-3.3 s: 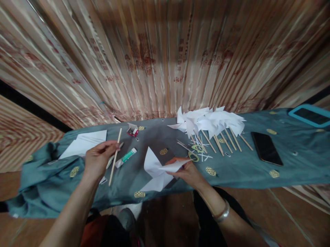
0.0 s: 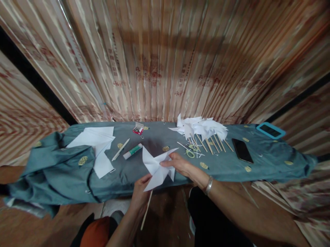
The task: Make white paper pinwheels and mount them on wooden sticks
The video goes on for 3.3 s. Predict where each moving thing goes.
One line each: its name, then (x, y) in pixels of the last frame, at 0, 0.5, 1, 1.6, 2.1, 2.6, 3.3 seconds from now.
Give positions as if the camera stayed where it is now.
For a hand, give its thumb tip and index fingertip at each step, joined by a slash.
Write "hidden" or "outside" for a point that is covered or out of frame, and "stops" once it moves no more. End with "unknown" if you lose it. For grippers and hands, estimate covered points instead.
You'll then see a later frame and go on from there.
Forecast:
wooden stick: (147, 207) (162, 206) (170, 206) (172, 205) (172, 207) (173, 205) (173, 203)
left hand: (162, 180)/(158, 174) (168, 182)/(165, 176) (169, 184)/(168, 184) (167, 185)/(169, 183) (167, 185)/(169, 184) (168, 183)/(170, 184) (169, 184)/(171, 185)
right hand: (160, 165)/(159, 160) (163, 166)/(162, 162) (164, 169)/(163, 166) stops

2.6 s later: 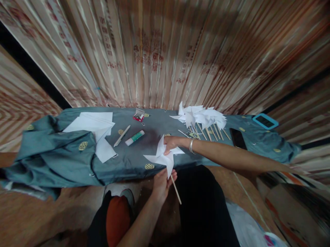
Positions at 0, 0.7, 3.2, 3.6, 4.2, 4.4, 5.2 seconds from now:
white paper pinwheel: (164, 156) hidden (165, 156) (165, 155) (165, 153) (164, 150) (166, 114)
wooden stick: (175, 186) (175, 185) (179, 184) (179, 183) (177, 182) (176, 180) (175, 143)
left hand: (170, 168)/(172, 168) (171, 168)/(174, 169) (178, 170)/(179, 171) (177, 169)/(179, 171) (177, 167)/(178, 169) (176, 164)/(177, 166) (177, 132)/(175, 133)

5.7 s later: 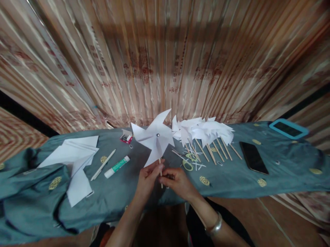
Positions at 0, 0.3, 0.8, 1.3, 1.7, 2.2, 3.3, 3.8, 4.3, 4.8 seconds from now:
white paper pinwheel: (157, 136) (155, 135) (150, 136) (156, 144) (161, 144) (162, 140) (161, 141) (163, 142) (164, 143) (159, 142)
left hand: (164, 165)/(163, 161) (163, 170)/(161, 166) (157, 172)/(156, 169) (155, 176)/(156, 172) (158, 176)/(159, 172) (160, 173)/(161, 170) (159, 174)/(160, 172) (160, 175)/(161, 173) (161, 175)/(162, 172) (156, 175)/(156, 172)
right hand: (158, 181)/(159, 184) (157, 178)/(157, 181) (155, 177)/(154, 178) (183, 150)/(180, 153) (189, 148)/(184, 146) (183, 153)/(182, 150) (161, 171)/(161, 174) (181, 156)/(178, 153) (170, 163)/(170, 163) (193, 154)/(185, 158)

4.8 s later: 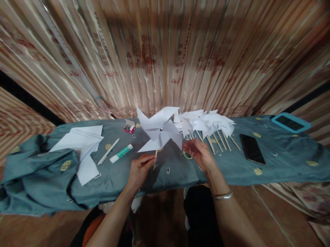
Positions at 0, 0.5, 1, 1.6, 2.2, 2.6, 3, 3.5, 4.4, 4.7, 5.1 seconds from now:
white paper pinwheel: (160, 130) (167, 135) (165, 135) (163, 131) (165, 132) (164, 132) (163, 132) (162, 130) (166, 139) stops
wooden stick: (156, 155) (158, 159) (158, 158) (156, 158) (158, 159) (159, 158) (158, 156) (158, 159) (155, 165) stops
left hand: (157, 159)/(158, 158) (158, 163)/(160, 162) (157, 164)/(159, 163) (156, 163)/(157, 161) (159, 164)/(160, 162) (159, 164)/(159, 162) (159, 164)/(159, 162) (159, 163)/(160, 160) (155, 168)/(157, 169) stops
right hand: (192, 140)/(184, 145) (188, 139)/(182, 138) (182, 143)/(180, 143) (188, 139)/(184, 144) (188, 136)/(182, 134) (182, 141)/(179, 141) (178, 143)/(176, 144) (170, 148)/(169, 149) (191, 137)/(183, 135) (187, 143)/(180, 140) (181, 146)/(177, 146)

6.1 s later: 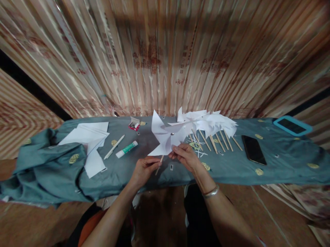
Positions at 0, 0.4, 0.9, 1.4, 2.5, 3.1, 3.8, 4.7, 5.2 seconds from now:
white paper pinwheel: (171, 134) (171, 133) (166, 131) (163, 128) (169, 132) (169, 131) (161, 128) (170, 133) (171, 133)
wooden stick: (161, 160) (162, 158) (160, 155) (157, 154) (161, 156) (161, 157) (155, 154) (161, 157) (161, 156)
left hand: (161, 164)/(163, 163) (162, 164)/(163, 163) (160, 161)/(161, 161) (157, 161)/(158, 160) (161, 162)/(162, 161) (161, 161)/(162, 160) (156, 159)/(157, 157) (161, 162)/(162, 162) (161, 162)/(162, 162)
right hand: (173, 148)/(172, 154) (168, 148)/(166, 153) (165, 155)/(163, 159) (194, 135)/(193, 136) (182, 138)/(180, 138) (173, 143)/(175, 145) (186, 148)/(175, 146) (187, 138)/(184, 138) (188, 136)/(185, 138)

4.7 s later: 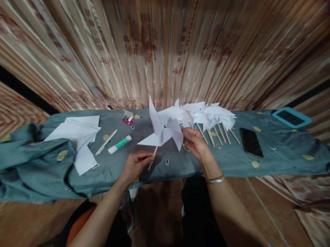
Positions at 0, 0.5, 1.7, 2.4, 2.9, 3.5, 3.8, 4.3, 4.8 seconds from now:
white paper pinwheel: (164, 127) (165, 127) (162, 127) (161, 124) (163, 126) (163, 126) (163, 126) (160, 125) (158, 123)
wooden stick: (155, 152) (155, 152) (152, 158) (152, 152) (155, 153) (155, 152) (155, 152) (154, 155) (154, 151)
right hand: (182, 132)/(179, 132) (184, 130)/(180, 132) (173, 136)/(172, 140) (191, 126)/(189, 128) (182, 127)/(181, 127) (176, 131)/(176, 133) (177, 132)/(177, 133) (170, 134)/(171, 136) (164, 137)/(165, 140)

